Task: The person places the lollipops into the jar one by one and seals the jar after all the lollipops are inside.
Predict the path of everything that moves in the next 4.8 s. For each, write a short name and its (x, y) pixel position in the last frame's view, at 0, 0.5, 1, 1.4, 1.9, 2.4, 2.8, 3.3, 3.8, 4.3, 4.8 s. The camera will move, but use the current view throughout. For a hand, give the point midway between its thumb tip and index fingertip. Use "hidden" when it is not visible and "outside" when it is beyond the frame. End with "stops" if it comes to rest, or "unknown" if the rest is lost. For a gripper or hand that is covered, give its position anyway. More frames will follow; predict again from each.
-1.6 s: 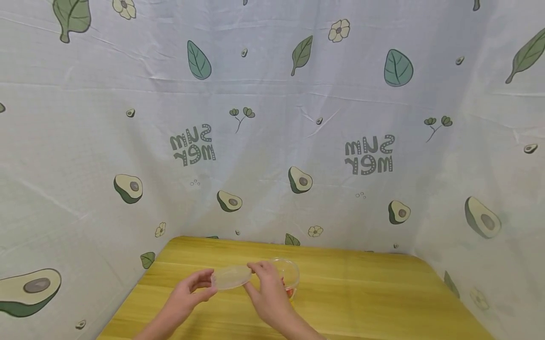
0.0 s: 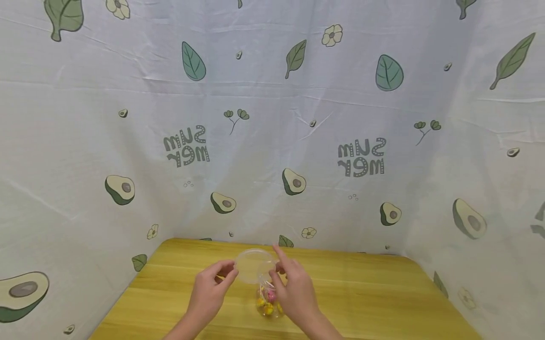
clear round plastic jar lid: (255, 265) (261, 263) (270, 261) (274, 261) (275, 263) (276, 266) (276, 267) (275, 270) stops
left hand: (248, 269) (254, 263) (264, 260) (270, 258) (273, 260) (273, 263) (273, 264) stops
right hand: (280, 260) (286, 261) (294, 259) (298, 259) (299, 261) (298, 264) (298, 265) (296, 269) (297, 270) stops

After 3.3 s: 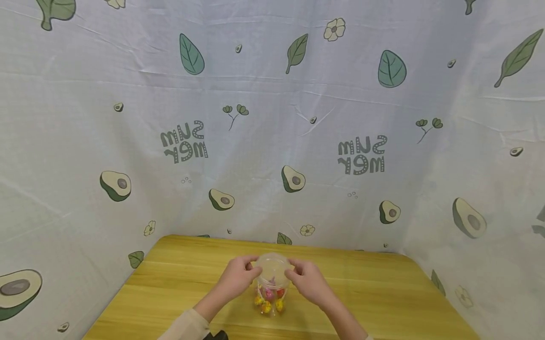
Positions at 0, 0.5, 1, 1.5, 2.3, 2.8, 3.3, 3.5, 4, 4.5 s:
left hand: (270, 265) (270, 266) (271, 266) (272, 266) (270, 268) (276, 281) stops
right hand: (295, 267) (295, 268) (294, 271) (294, 272) (296, 271) (293, 265) (286, 272) stops

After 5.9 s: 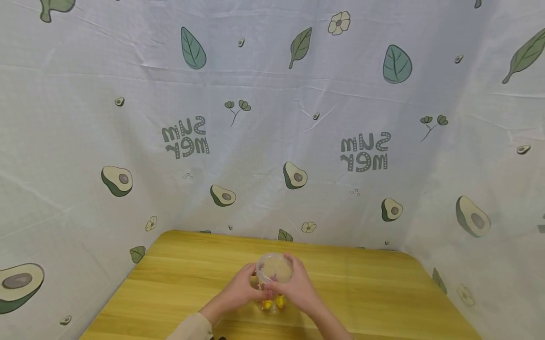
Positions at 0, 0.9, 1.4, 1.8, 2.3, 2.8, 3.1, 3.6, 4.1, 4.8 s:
right hand: (285, 271) (287, 256) (290, 257) (289, 258) (289, 254) (289, 257) (288, 258) (284, 256) (283, 269) (281, 268)

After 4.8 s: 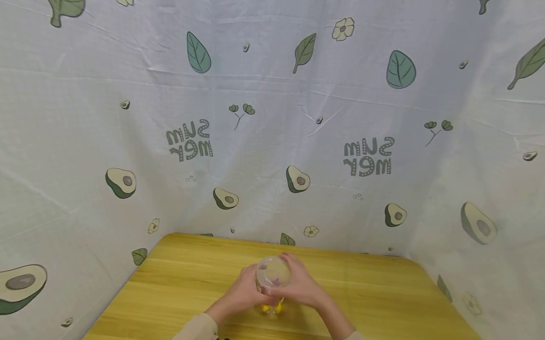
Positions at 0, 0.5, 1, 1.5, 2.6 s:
left hand: (284, 284) (283, 286) (282, 287) (283, 284) (285, 272)

